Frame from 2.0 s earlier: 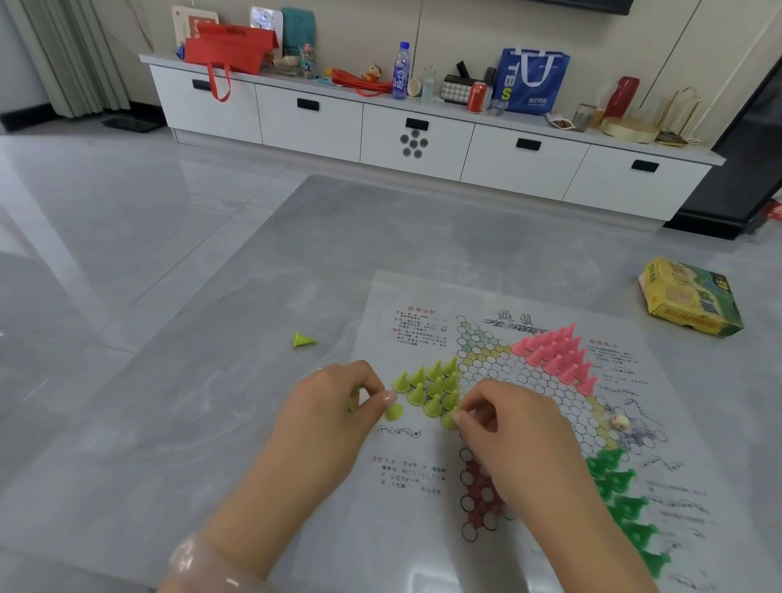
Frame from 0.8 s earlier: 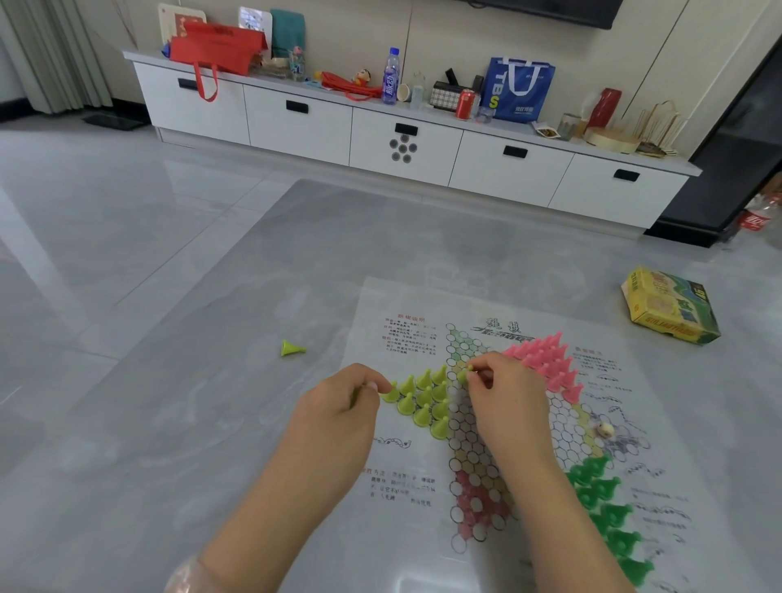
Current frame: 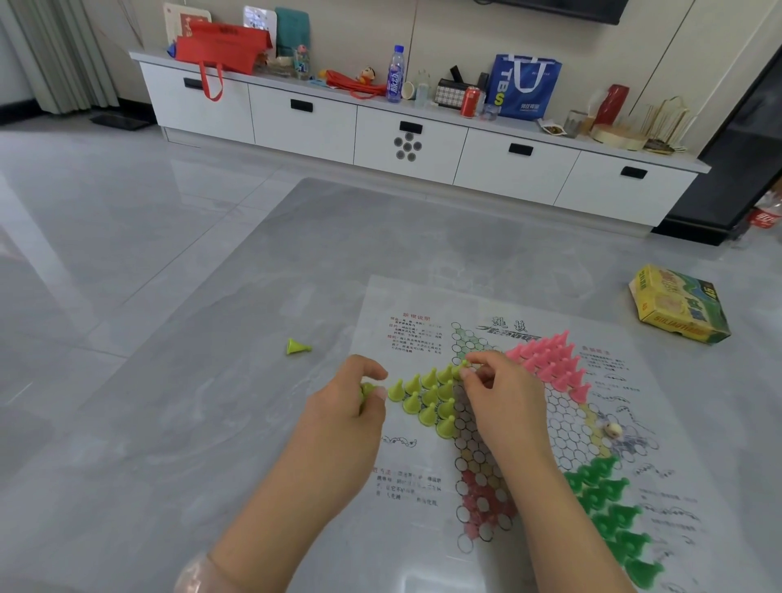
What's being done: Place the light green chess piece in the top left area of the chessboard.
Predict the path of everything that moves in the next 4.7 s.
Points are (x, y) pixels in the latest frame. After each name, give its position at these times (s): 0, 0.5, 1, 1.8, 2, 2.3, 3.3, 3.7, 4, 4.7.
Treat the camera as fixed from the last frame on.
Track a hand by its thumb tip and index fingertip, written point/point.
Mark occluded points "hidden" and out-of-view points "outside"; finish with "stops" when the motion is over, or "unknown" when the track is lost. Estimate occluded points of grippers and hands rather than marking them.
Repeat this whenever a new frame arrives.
light green cone chess piece: (368, 389) (374, 384) (394, 383) (470, 387) (465, 389) (461, 386) hidden hidden hidden (462, 386)
light green cone chess piece: hidden hidden hidden hidden hidden (378, 386) (395, 393) (433, 361) (455, 354) (466, 404)
light green cone chess piece: (296, 347) (296, 347) (296, 347) (296, 347) (296, 347) (296, 347) (296, 347) (314, 357) (329, 364) (363, 382)
left hand: (369, 375)/(386, 372) (367, 361)/(377, 380) (375, 377)/(403, 385) (368, 403)/(386, 382) (362, 403)/(383, 379) (367, 400)/(386, 377) (381, 360)/(392, 397) (303, 359)/(331, 325) (282, 367)/(302, 340) (366, 368)/(358, 372)
right hand: (469, 362)/(467, 348) (390, 392)/(367, 375) (401, 387)/(380, 374) (480, 374)/(473, 377) (473, 376)/(468, 383) (465, 376)/(463, 382) (398, 404)/(386, 389) (428, 371)/(425, 370) (455, 357)/(453, 352) (469, 390)/(470, 395)

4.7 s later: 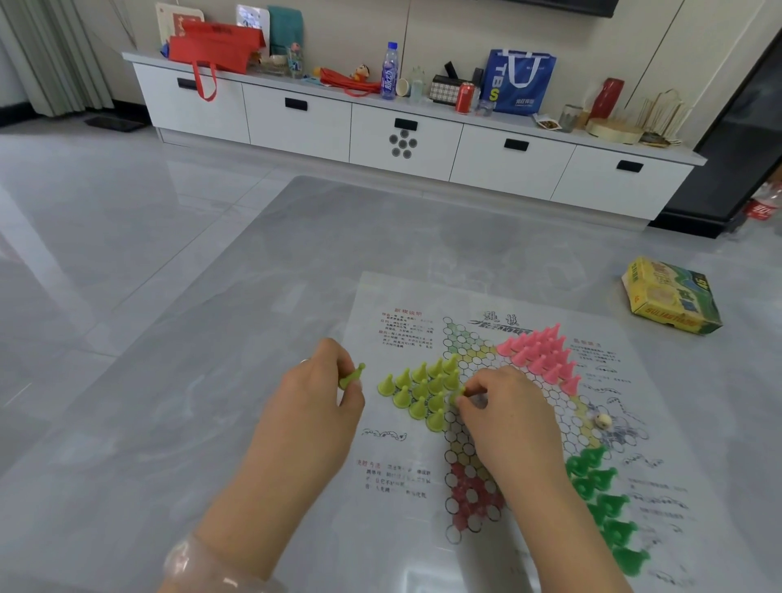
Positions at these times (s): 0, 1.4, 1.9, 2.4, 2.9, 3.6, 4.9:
light green cone chess piece: (351, 377) (406, 377) (478, 387) (454, 416) (451, 415) hidden (452, 414)
light green cone chess piece: hidden hidden hidden (360, 372) (386, 363) (419, 386) (456, 433)
left hand: (354, 363)/(347, 368) (401, 377)/(398, 389) (356, 390)/(382, 365) (371, 374)/(388, 368) (382, 347)/(389, 369) (411, 364)/(413, 385) (374, 417)/(346, 355)
right hand: (459, 384)/(460, 389) (406, 390)/(395, 382) (478, 381)/(472, 382) (461, 402)/(456, 405) (453, 396)/(452, 402) (425, 385)/(414, 377) (457, 413)/(455, 416)

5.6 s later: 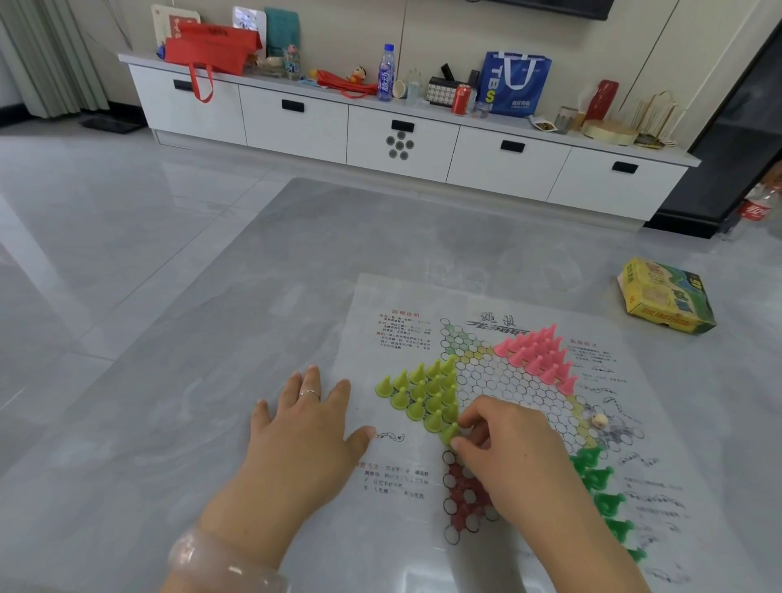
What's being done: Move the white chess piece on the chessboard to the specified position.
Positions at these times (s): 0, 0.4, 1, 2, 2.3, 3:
small white die-like chess piece: (599, 421) (555, 401) (531, 395) (515, 443) (515, 443) hidden
right hand: (448, 424)/(449, 414) (553, 396)/(546, 404) (541, 397)/(526, 388) unknown

